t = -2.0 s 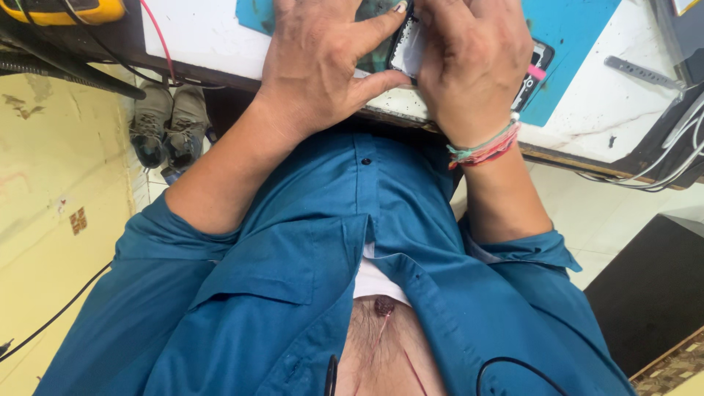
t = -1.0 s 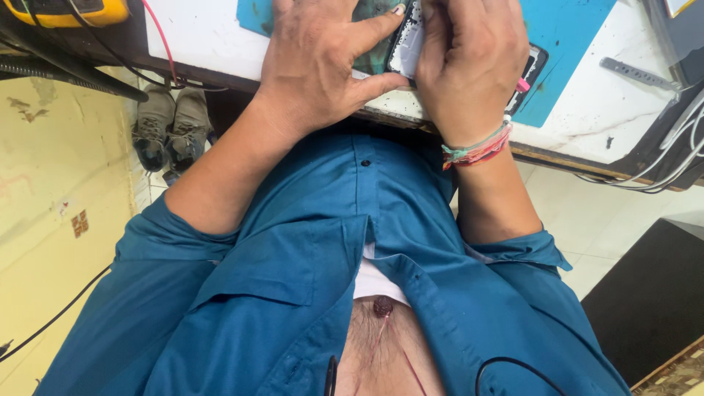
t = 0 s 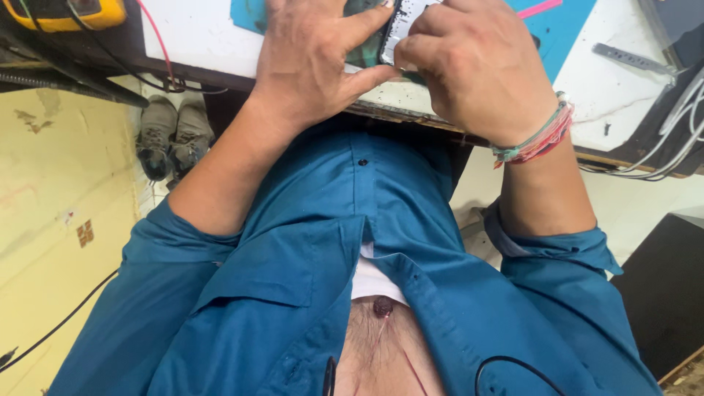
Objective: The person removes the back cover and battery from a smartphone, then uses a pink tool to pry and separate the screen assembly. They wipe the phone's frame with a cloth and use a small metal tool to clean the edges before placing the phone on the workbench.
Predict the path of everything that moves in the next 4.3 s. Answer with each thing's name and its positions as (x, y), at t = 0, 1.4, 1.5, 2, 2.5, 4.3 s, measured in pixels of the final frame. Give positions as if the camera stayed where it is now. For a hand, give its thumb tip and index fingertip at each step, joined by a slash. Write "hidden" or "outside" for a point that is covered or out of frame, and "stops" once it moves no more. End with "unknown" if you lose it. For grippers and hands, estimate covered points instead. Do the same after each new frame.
white and black phone frame: (409, 20) (463, 44) (471, 54) (462, 77) (457, 74) (445, 75)
pink utility knife: (535, 10) (486, 121) (514, 91) (571, 102) (592, 84) (559, 97)
left hand: (385, 76)/(382, 11) (426, 119)/(417, 2) (439, 150)/(432, 15) (409, 152)/(433, 44) (417, 143)/(435, 45) (425, 135)/(440, 33)
right hand: (421, 67)/(411, 61) (460, 96)/(468, 86) (493, 66)/(497, 53) outside/(529, 10) (511, 25)/(499, 14) (482, 38)/(470, 28)

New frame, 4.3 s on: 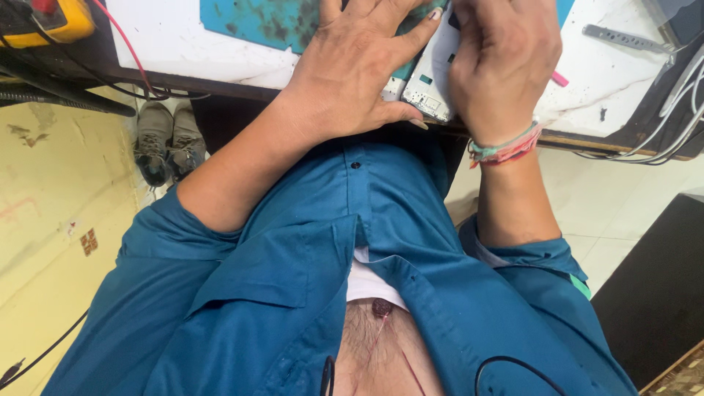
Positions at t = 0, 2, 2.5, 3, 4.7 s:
white and black phone frame: (440, 61) (454, 49) (453, 52) (448, 41) (465, 25)
pink utility knife: (559, 79) (590, 50) (580, 59) (556, 98) hidden
left hand: (422, 124)/(434, 17) (419, 113)/(427, 21) (415, 111)/(427, 21) (417, 107)/(431, 19) (419, 38)/outside
right hand: (477, 20)/(464, 10) outside outside/(488, 6) (446, 45)/(445, 38) (528, 52)/(545, 28)

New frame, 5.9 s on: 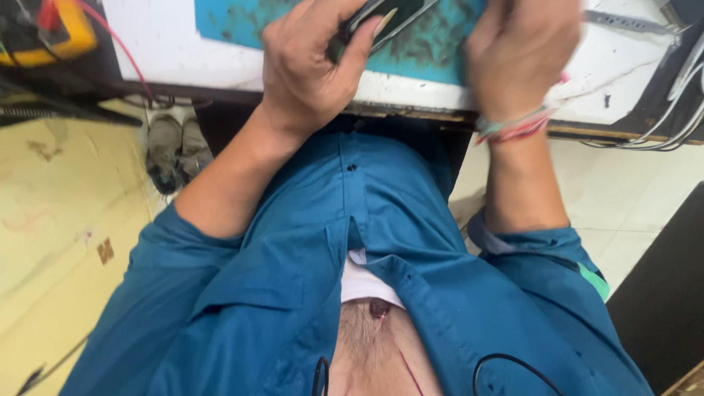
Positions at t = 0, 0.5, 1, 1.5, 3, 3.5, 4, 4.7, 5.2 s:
white and black phone frame: (394, 17) (397, 14) (388, 10) outside (367, 19) (358, 20) (354, 21) (324, 13) (332, 11)
pink utility knife: (554, 92) (528, 102) (563, 62) (604, 16) stops
small crumpled cloth: hidden hidden hidden hidden hidden outside (414, 17) outside outside
left hand: (377, 22)/(371, 3) (378, 20)/(369, 6) (357, 13)/outside (377, 101)/(378, 86) (391, 85)/(377, 57) (385, 79)/(377, 55) (379, 78)/(370, 63) stops

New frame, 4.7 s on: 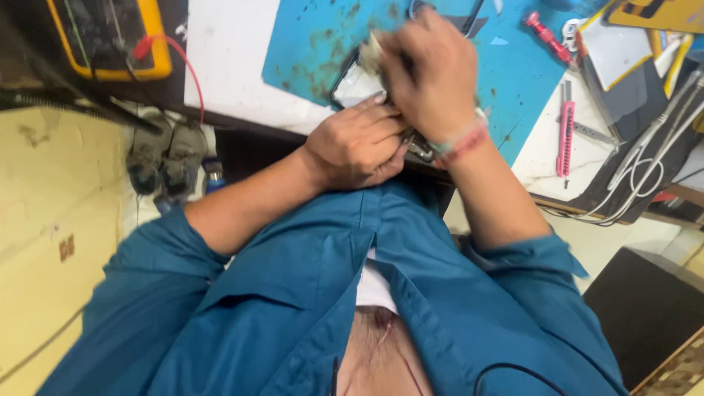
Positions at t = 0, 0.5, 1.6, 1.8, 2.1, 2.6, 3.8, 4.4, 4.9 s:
white and black phone frame: (368, 93) (377, 95) (390, 105) (363, 86) (390, 102) (393, 101) (421, 84) (431, 127) (436, 114)
small crumpled cloth: (374, 53) (402, 81) (451, 102) (364, 41) (444, 92) (474, 124) (508, 118) (518, 124) (477, 116)
left hand: (402, 151)/(395, 141) (402, 151)/(397, 138) (398, 147)/(391, 139) (401, 150)/(397, 139) (398, 146)/(393, 137) (399, 141)/(392, 135) (362, 65)/(361, 60) (422, 163)/(440, 107) (425, 152)/(440, 107)
right hand: (389, 62)/(399, 61) (414, 81)/(422, 84) (443, 109)/(454, 106) (378, 54)/(384, 47) (430, 99)/(446, 91) (469, 132)/(482, 132) (508, 130)/(520, 118) (525, 128)/(533, 123) (482, 111)/(487, 110)

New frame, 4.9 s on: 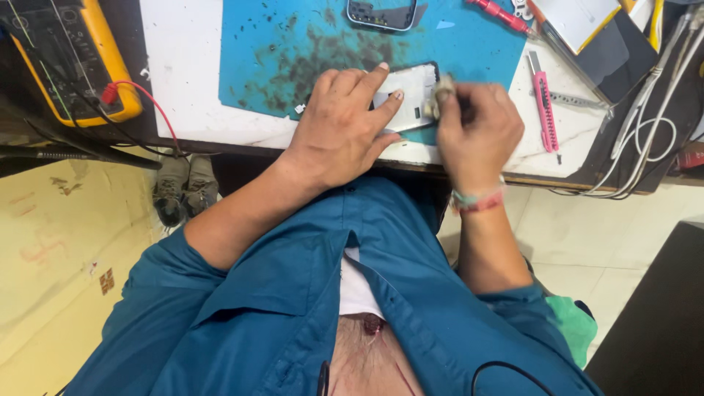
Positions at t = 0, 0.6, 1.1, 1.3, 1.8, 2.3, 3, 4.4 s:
white and black phone frame: (396, 99) (396, 93) (390, 100) (388, 99) (374, 100) (377, 101) (358, 103) (375, 102)
small crumpled cloth: (442, 95) (434, 103) (425, 54) (472, 47) (414, 55) (402, 58) (362, 61) (432, 42)
left hand: (394, 138)/(397, 92) (394, 136)/(397, 88) (390, 140)/(394, 96) (390, 134)/(393, 87) (394, 174)/(391, 117) (379, 165)/(389, 119) (374, 161)/(388, 120) (377, 160)/(390, 119)
right hand: (446, 88)/(451, 86) (442, 87)/(449, 88) (434, 54)/(444, 62) (481, 43)/(488, 38) (423, 70)/(433, 67) (388, 70)/(402, 58) (376, 77)/(382, 69) (430, 49)/(445, 63)

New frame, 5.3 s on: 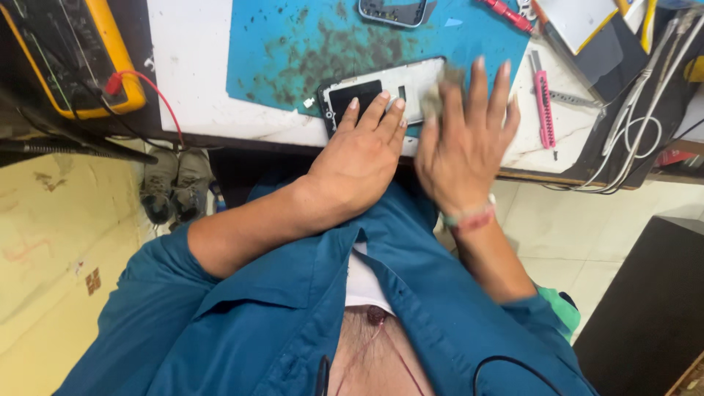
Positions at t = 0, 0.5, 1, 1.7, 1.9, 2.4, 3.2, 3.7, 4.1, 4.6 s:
small crumpled cloth: (440, 92) (440, 108) (445, 76) (447, 77) (446, 106) (445, 61) (453, 75) (454, 98) (441, 133) (465, 131)
right hand: (430, 121)/(444, 87) (421, 120)/(444, 83) (421, 116)/(449, 79) (431, 105)/(449, 71) (448, 136)/(450, 121) (445, 85)/(445, 74) (443, 72)/(458, 80) (442, 87)/(459, 90) (445, 92)/(457, 95) (483, 111)/(487, 112)

